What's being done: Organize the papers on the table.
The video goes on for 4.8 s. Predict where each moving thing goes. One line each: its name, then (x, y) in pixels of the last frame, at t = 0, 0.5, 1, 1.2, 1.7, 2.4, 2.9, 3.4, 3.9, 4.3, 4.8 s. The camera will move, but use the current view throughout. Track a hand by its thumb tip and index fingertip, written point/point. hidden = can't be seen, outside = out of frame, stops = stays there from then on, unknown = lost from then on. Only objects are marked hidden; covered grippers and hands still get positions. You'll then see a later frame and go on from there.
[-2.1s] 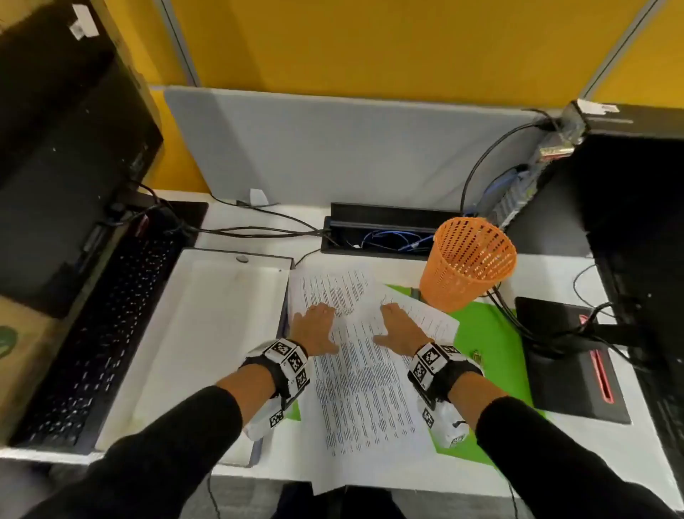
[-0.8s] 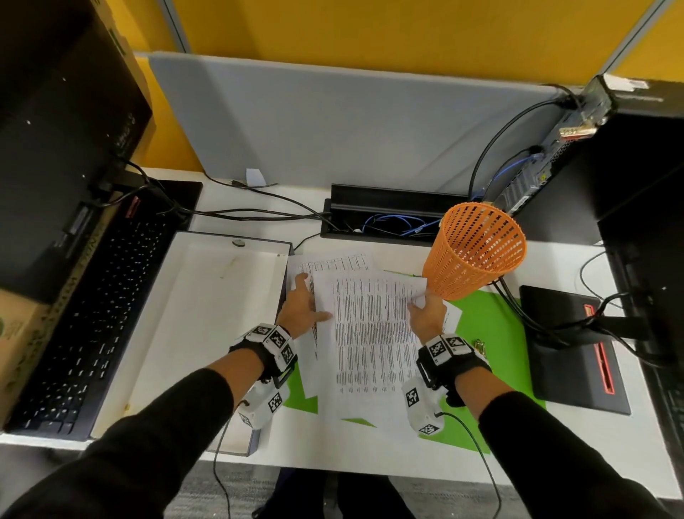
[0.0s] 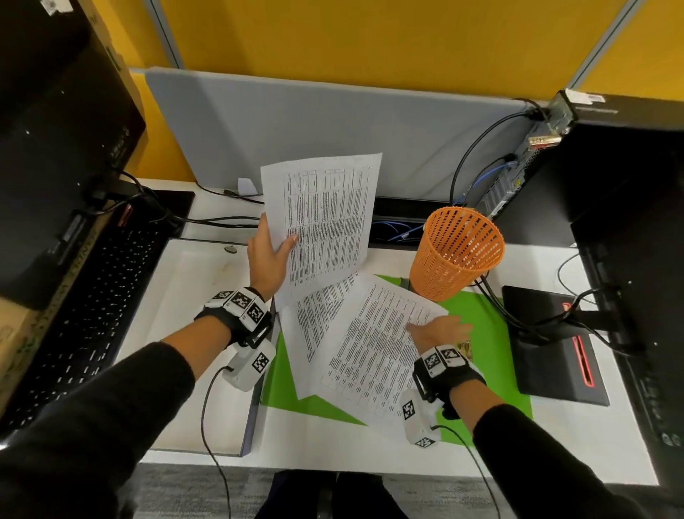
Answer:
printed paper sheet: (322, 228) (319, 229) (312, 220) (322, 222) (319, 173) hidden hidden hidden hidden hidden hidden
printed paper sheet: (376, 351) (375, 348) (382, 356) (360, 332) (327, 250) (337, 224) (324, 238) (284, 213) (286, 210) (284, 199) (252, 179)
printed paper sheet: (317, 316) (317, 316) (317, 316) (317, 316) (317, 316) (317, 316) (317, 316) (317, 316) (308, 311) (338, 272) (330, 201)
left hand: (297, 233)/(282, 211) (293, 236)/(278, 214) (288, 230)/(273, 207) (291, 231)/(282, 210) (280, 224)/(287, 211) (308, 221)/(298, 201) (292, 230)/(291, 218) (269, 221)/(266, 211) (269, 221)/(267, 210) (262, 210)/(261, 198) (258, 206)/(258, 196)
right hand: (410, 325)/(455, 324) (400, 340)/(455, 338) (416, 341)/(419, 329) (399, 307)/(400, 297) (368, 220)/(372, 217) (373, 221)/(381, 206) (372, 250)/(376, 238) (340, 325)/(380, 301) (345, 323)/(370, 298) (399, 281)/(401, 272) (402, 216)/(395, 220)

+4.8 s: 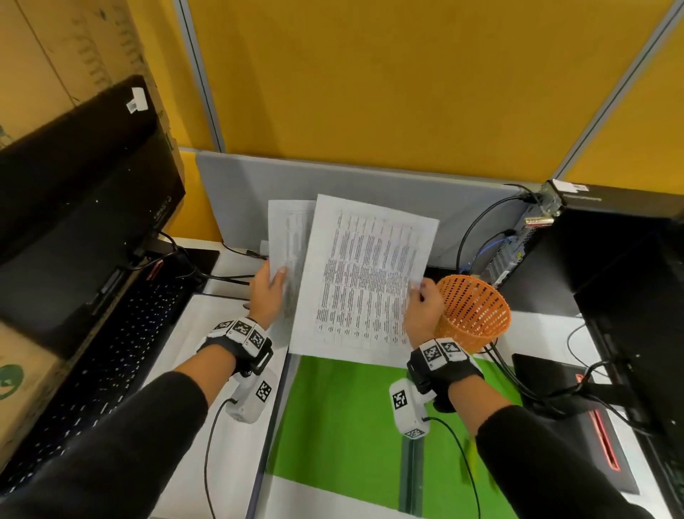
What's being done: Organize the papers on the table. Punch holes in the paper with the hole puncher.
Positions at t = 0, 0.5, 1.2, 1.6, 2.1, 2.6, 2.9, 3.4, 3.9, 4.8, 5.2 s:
printed paper sheet: (363, 278) (336, 297) (345, 280) (352, 292) (365, 294) (404, 343) (394, 356) (382, 354) (349, 304) (331, 275) (330, 279)
hole puncher with yellow-green handles: (468, 458) (468, 458) (468, 458) (468, 458) (468, 458) (468, 458) (468, 458) (486, 416) (398, 376) (320, 375) (318, 376)
left hand: (282, 268)/(282, 259) (311, 277)/(325, 289) (311, 280)/(306, 263) (314, 304)/(309, 287) (320, 324)/(317, 309) (327, 360)/(324, 341) (331, 365)/(328, 344) (328, 359)/(327, 342) (315, 307)/(310, 291) (316, 285)/(310, 271) (318, 289)/(312, 274)
right hand: (413, 283)/(407, 286) (380, 279)/(385, 283) (389, 279)/(395, 274) (388, 311)/(394, 295) (400, 327)/(399, 315) (414, 372)/(412, 368) (458, 430)/(492, 425) (466, 446)/(494, 451) (395, 386)/(394, 387) (329, 382)/(323, 384) (327, 380)/(323, 385)

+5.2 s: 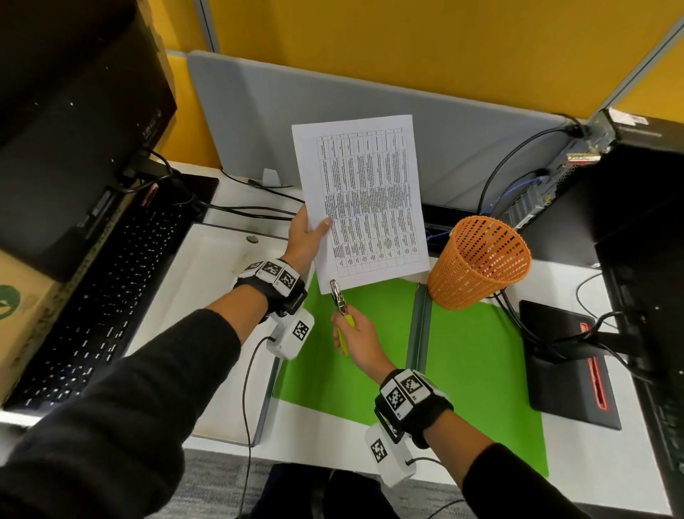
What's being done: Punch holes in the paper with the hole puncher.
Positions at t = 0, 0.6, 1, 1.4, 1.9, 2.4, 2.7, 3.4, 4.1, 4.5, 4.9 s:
printed paper sheet: (361, 201) (365, 214) (370, 236) (372, 240) (368, 235) (362, 234) (355, 224) (348, 229) (349, 230) (345, 230) (350, 236)
hole puncher with yellow-green handles: (342, 311) (346, 319) (348, 335) (349, 339) (348, 337) (350, 336) (351, 340) (370, 332) stops
left hand: (328, 223)/(322, 206) (335, 233)/(328, 218) (339, 252)/(336, 237) (341, 257)/(336, 242) (337, 253)/(332, 239) (333, 253)/(328, 239) (325, 246)/(321, 231) (318, 247)/(314, 233) (317, 249)/(315, 232) (316, 250)/(311, 235) (318, 254)/(315, 238)
right hand: (335, 316)/(331, 321) (338, 326)/(334, 332) (338, 345)/(336, 351) (340, 351)/(337, 356) (341, 345)/(348, 312) (345, 346)/(345, 312) (343, 347)/(344, 318) (362, 337)/(357, 343) stops

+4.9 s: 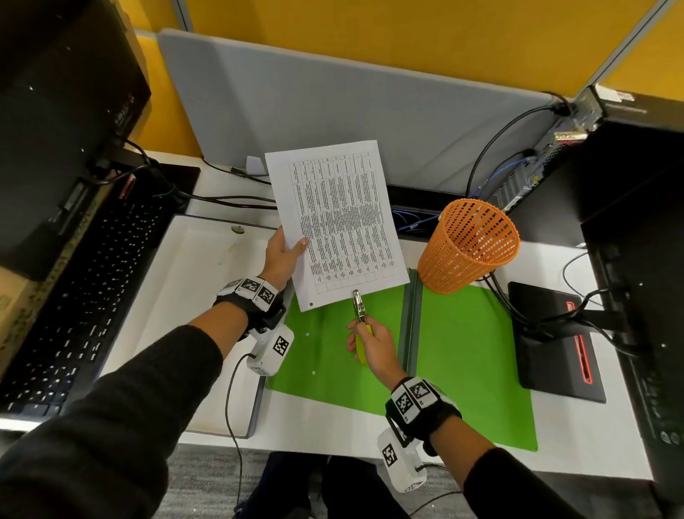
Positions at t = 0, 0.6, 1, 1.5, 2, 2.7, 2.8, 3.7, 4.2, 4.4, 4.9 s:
hole puncher with yellow-green handles: (361, 320) (360, 319) (359, 317) (361, 315) (360, 316) (360, 324) (360, 327) (364, 329) (385, 320) stops
right hand: (356, 325)/(349, 330) (355, 329)/(352, 337) (354, 330)/(354, 337) (357, 332)/(358, 338) (354, 329)/(351, 337) (356, 331)/(353, 334) (357, 334)/(357, 316) (360, 331)/(366, 304) (375, 326)/(374, 327) (378, 327)/(374, 334) (379, 331)/(378, 337)

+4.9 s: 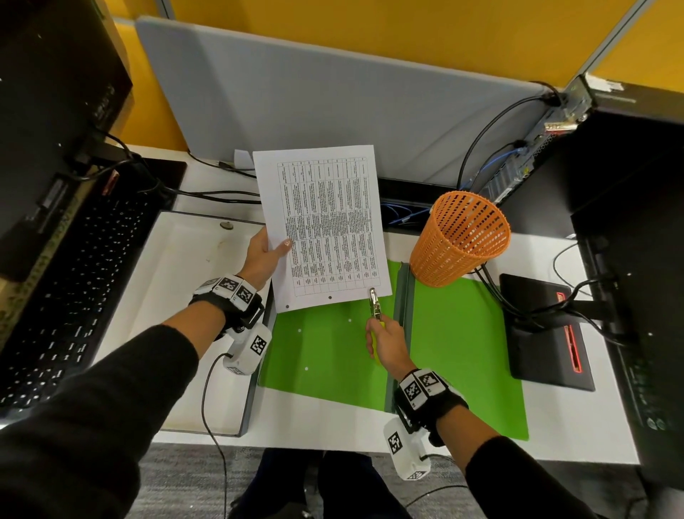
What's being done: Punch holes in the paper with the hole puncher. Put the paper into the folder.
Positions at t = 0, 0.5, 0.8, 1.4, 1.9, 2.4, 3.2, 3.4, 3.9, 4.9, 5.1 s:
printed paper sheet: (324, 226) (327, 227) (325, 227) (325, 227) (325, 228) (320, 222) (324, 233) (331, 236) (362, 239) (247, 285) (209, 313)
hole puncher with yellow-green handles: (376, 314) (378, 314) (378, 317) (381, 315) (381, 316) (389, 318) (459, 348) stops
left hand: (289, 243)/(286, 225) (292, 243)/(290, 227) (292, 243)/(289, 228) (290, 242)/(288, 227) (291, 242)/(288, 228) (285, 239)/(283, 224) (289, 247)/(288, 229) (293, 249)/(294, 231) (313, 259)/(310, 236) (177, 279)/(184, 282) (142, 308)/(150, 310)
right hand: (371, 325)/(370, 332) (374, 327)/(374, 332) (372, 325)/(380, 306) (375, 323)/(369, 313) (377, 323)/(378, 289) (385, 324)/(390, 291) (428, 307)/(435, 301) (388, 255)/(411, 237) (392, 255)/(399, 236) (290, 283)/(283, 278) (248, 309)/(242, 301)

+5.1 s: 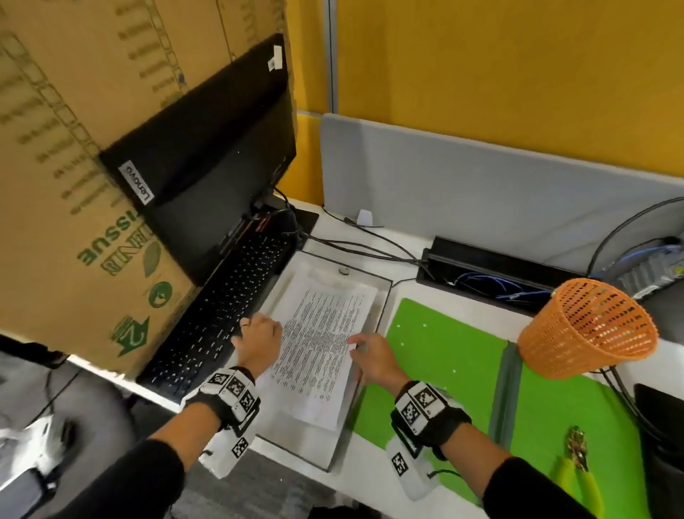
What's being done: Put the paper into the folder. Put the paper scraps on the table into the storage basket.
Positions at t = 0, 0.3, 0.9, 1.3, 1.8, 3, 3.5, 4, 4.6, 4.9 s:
printed paper sheet: (315, 345) (308, 353) (306, 356) (297, 350) stops
tiny white paper scrap: hidden (453, 370) (453, 370) (453, 370) (453, 370) (461, 355) (473, 324) (595, 285) (611, 301) hidden
left hand: (272, 327)/(275, 330) (272, 347)/(271, 342) (342, 335)/(340, 310) (397, 399)/(398, 351) (375, 422)/(394, 349) (374, 423)/(394, 351) (378, 401)/(394, 358) (381, 392)/(394, 360) (379, 398)/(393, 362) (379, 399)/(391, 363)
right hand: (355, 350)/(349, 341) (343, 364)/(346, 360) (383, 348)/(379, 352) (472, 383)/(472, 370) (459, 374)/(456, 370) (470, 383)/(458, 374) (481, 340)/(469, 338) (598, 293)/(590, 289) (616, 311)/(614, 304) (577, 293)/(567, 291)

